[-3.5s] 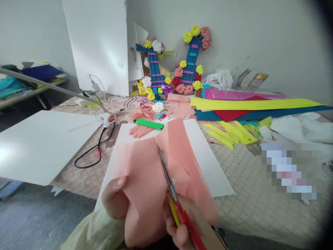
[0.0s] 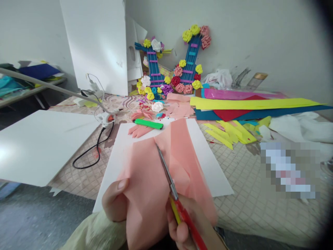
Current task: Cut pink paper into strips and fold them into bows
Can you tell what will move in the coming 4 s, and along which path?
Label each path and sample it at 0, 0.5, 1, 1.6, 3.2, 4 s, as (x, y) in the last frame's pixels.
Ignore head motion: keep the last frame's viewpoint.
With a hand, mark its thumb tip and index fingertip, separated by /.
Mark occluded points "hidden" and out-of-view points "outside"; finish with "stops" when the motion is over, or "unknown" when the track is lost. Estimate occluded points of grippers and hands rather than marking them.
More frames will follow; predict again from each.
left hand: (124, 181)/(125, 155) (128, 184)/(135, 152) (124, 187)/(131, 168) (128, 187)/(138, 173) (132, 186)/(145, 160) (134, 187)/(147, 158)
right hand: (171, 231)/(167, 221) (171, 225)/(166, 220) (176, 234)/(166, 219) (182, 230)/(167, 223) (178, 238)/(167, 219) unknown

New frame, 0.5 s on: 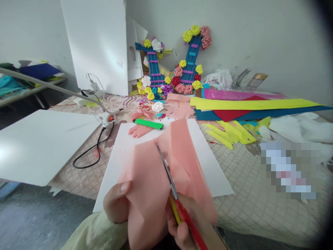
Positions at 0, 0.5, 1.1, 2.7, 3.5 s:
left hand: (129, 183)/(135, 152) (124, 187)/(132, 168) (128, 187)/(138, 173) (132, 185)/(145, 160) (134, 187)/(147, 157)
right hand: (171, 224)/(166, 219) (176, 233)/(166, 219) (182, 229)/(167, 223) (178, 237)/(167, 219) unknown

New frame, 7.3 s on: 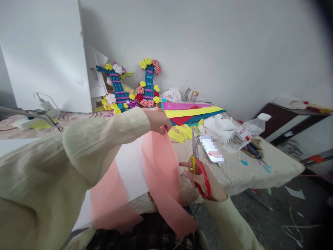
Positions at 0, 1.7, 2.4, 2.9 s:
red and yellow scissors: (197, 161) (178, 131) (189, 148) (198, 157)
long pink paper sheet: (163, 174) (150, 150) (152, 146) (153, 147)
left hand: (163, 133)/(164, 134) (115, 134)/(119, 134) (117, 146)/(120, 143) (126, 139)/(128, 140)
right hand: (184, 172)/(187, 168) (179, 134)/(179, 133) (187, 149)/(186, 145) (190, 163)/(192, 161)

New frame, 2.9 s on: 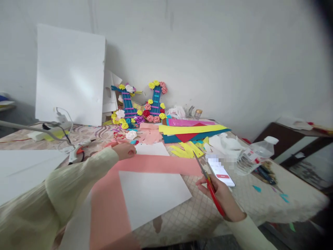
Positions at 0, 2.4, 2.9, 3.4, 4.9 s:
red and yellow scissors: (208, 180) hidden hidden hidden (179, 247)
pink paper strip: (109, 208) (109, 208) (109, 208) (117, 200) (88, 213)
long pink paper sheet: (159, 165) hidden (199, 128) stops

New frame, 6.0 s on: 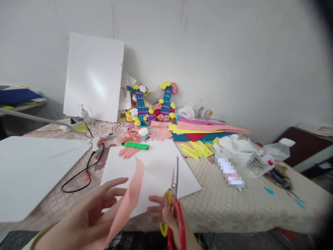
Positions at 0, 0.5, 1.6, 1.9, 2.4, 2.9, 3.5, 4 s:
red and yellow scissors: (174, 198) (192, 178) (214, 149) (228, 148) (213, 110) (211, 122) (203, 137) (179, 142)
pink paper strip: (127, 203) (179, 173) (186, 174) (197, 171) (183, 141) (168, 138) (168, 135) (168, 129)
left hand: (114, 211)/(120, 181) (162, 209)/(178, 204) (151, 184)/(157, 171) (149, 183)/(156, 177) (162, 190)/(169, 181) (147, 166)/(149, 168) (150, 136)/(153, 135) (155, 126)/(157, 126)
right hand: (165, 208)/(161, 203) (176, 184)/(177, 180) (198, 151)/(205, 153) (209, 151)/(217, 152) (192, 116)/(200, 119) (197, 120)/(202, 121) (192, 133)/(194, 134) (175, 141)/(174, 147)

